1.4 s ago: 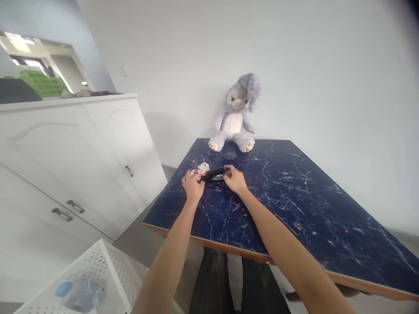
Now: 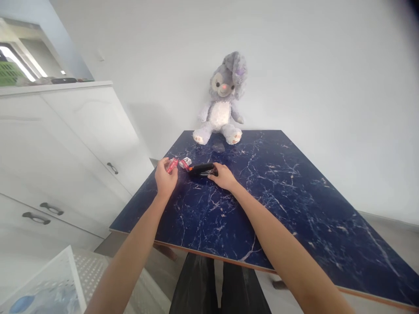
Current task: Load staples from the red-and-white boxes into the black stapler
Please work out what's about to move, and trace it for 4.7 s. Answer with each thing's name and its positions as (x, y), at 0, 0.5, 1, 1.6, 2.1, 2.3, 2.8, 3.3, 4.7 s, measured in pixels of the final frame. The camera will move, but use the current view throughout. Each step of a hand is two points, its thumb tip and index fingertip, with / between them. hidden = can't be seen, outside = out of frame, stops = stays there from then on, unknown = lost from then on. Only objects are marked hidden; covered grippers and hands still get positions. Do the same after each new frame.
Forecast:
black stapler with orange button: (202, 170) (221, 176) (228, 182) (227, 184) (228, 187) (229, 185) (227, 184) (227, 181) (227, 178)
white staple box with red border: (172, 165) (238, 206) stops
red-and-white staple box: hidden (184, 174) (184, 174) (184, 174) (184, 174) (184, 174) (190, 180) (197, 187) (203, 171)
small white box with black print: (186, 162) (186, 162) (186, 162) (186, 162) (198, 167) (214, 174) (214, 175) (215, 165) (215, 165)
left hand: (175, 167)/(170, 158) (236, 209)/(241, 204) (211, 169)/(213, 162) (205, 174)/(204, 171) (199, 170)/(200, 164) (211, 175)/(213, 171) (208, 182)/(216, 174) (196, 182)/(196, 176) (206, 177)/(207, 167)
right hand: (210, 175)/(210, 166) (228, 181)/(230, 181) (238, 187)/(238, 187) (236, 191)/(236, 189) (237, 191)/(237, 189) (242, 190)/(236, 184) (240, 191)/(236, 193) (233, 186)/(228, 179) (239, 181)/(236, 176)

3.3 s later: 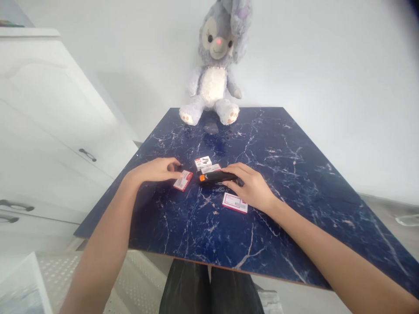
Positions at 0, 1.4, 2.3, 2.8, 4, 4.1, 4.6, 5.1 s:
red-and-white staple box: (211, 168) (211, 168) (210, 165) (217, 176) (209, 167) (211, 167) (212, 171) (213, 171)
red-and-white staple box: (183, 181) (189, 162) (192, 183) stops
left hand: (182, 175)/(182, 166) (194, 168)/(195, 154) (201, 169)/(203, 165) (207, 170)/(210, 165) (198, 158)/(201, 154) (202, 159)/(205, 156) (210, 169)/(206, 164) (211, 172)/(206, 166)
right hand: (227, 180)/(222, 171) (235, 174)/(232, 168) (231, 179)/(222, 168) (223, 185)/(224, 167) (226, 180)/(229, 165) (228, 178)/(230, 164) (227, 180)/(223, 173) (227, 179)/(226, 176)

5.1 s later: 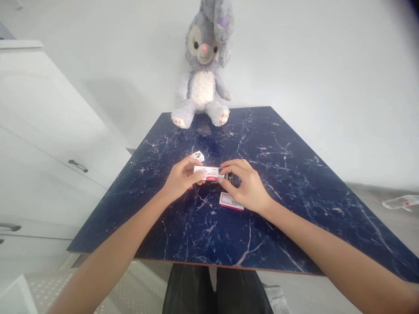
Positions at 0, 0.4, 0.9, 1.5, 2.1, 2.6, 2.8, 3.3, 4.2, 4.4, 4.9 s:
left hand: (206, 174)/(201, 169) (206, 174)/(201, 168) (207, 175)/(202, 170) (206, 174)/(203, 169) (206, 171)/(202, 168) (205, 173)/(201, 167) (207, 174)/(202, 168) (208, 181)/(203, 171) (205, 170)/(198, 164) (208, 174)/(201, 165) (211, 181)/(209, 165)
right hand: (222, 180)/(221, 177) (224, 177)/(220, 173) (226, 175)/(223, 175) (223, 178)/(222, 176) (228, 174)/(223, 172) (225, 176)/(222, 172) (227, 174)/(223, 172) (226, 176)/(224, 174) (237, 169)/(226, 166) stops

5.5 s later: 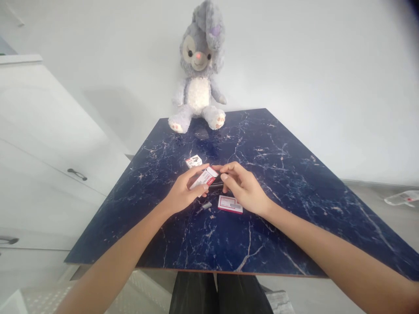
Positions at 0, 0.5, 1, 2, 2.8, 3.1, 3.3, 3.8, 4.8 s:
black stapler with orange button: (215, 186) (215, 186) (215, 186) (213, 181) (212, 179) (206, 175) (206, 175) (206, 177) (219, 175)
red-and-white staple box: (205, 178) (208, 180) (184, 174) (195, 199) (195, 199) (195, 199) (195, 199) (195, 199) (202, 204)
left hand: (209, 185)/(209, 164) (212, 191)/(212, 168) (188, 164)/(187, 163) (193, 177)/(198, 179) (198, 186)/(198, 180) (193, 182)/(193, 176) (194, 181)/(193, 177) (194, 181)/(194, 178) (209, 197)/(213, 183)
right hand: (223, 174)/(222, 175) (221, 175)/(218, 172) (210, 207)/(203, 199) (234, 167)/(235, 164) (240, 181)/(238, 178) (247, 176)/(242, 175) (240, 171)/(236, 170) (231, 179)/(228, 178) (231, 182)/(225, 153)

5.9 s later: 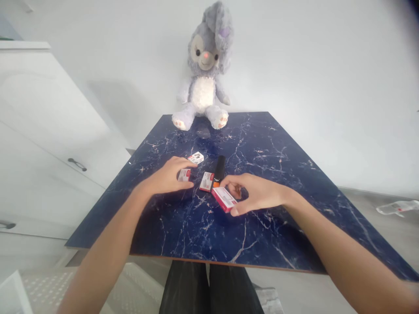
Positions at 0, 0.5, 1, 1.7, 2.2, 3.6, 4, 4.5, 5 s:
black stapler with orange button: (219, 171) (219, 171) (219, 171) (219, 171) (219, 171) (222, 174) (221, 174) (223, 173) (260, 146)
white staple box with red border: (225, 199) (217, 174) (221, 170) (219, 171) (212, 180) (212, 182) (212, 182) (213, 180) (251, 157)
red-and-white staple box: (207, 181) (207, 181) (207, 181) (207, 181) (207, 181) (207, 181) (207, 181) (212, 194) hidden
red-and-white staple box: (185, 175) (194, 175) (199, 178) (209, 183) hidden (212, 192) (212, 192) (213, 190) hidden
small white box with black print: (196, 158) (196, 158) (196, 158) (196, 158) (196, 158) (205, 163) (210, 166) (212, 166) (245, 148)
left hand: (194, 186)/(199, 169) (195, 184)/(201, 167) (206, 190)/(208, 163) (211, 197)/(212, 162) (212, 195)/(210, 158) (195, 172)/(204, 166) (198, 175)/(208, 160) (208, 199)/(206, 158) (255, 173)/(246, 141)
right hand: (231, 211)/(222, 191) (215, 188)/(218, 166) (218, 180)/(223, 162) (216, 184)/(221, 162) (213, 191)/(216, 164) (224, 170)/(224, 162) (224, 170)/(224, 161) (224, 170)/(224, 161) (258, 150)/(260, 146)

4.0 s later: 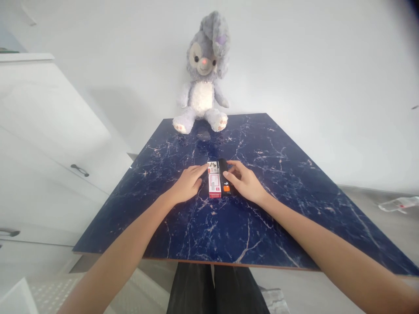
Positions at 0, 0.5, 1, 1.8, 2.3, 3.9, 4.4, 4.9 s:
black stapler with orange button: (224, 175) (226, 174) (264, 146) (281, 147) (290, 147) stops
white staple box with red border: (215, 183) (216, 181) (252, 158) (270, 153) (282, 151) stops
red-and-white staple box: (215, 196) (216, 195) hidden hidden (282, 161) stops
red-and-white staple box: (215, 193) (216, 191) hidden hidden (282, 157) stops
small white box with black print: (213, 167) (214, 167) (247, 149) (270, 144) stops
left hand: (201, 176)/(210, 162) (211, 200)/(208, 160) (257, 174)/(247, 143) (235, 143)/(232, 137) (207, 148)/(210, 152) unknown
right hand: (227, 171)/(226, 163) (227, 171)/(226, 162) (260, 150)/(261, 146) (269, 149)/(276, 137) (216, 151)/(216, 152) unknown

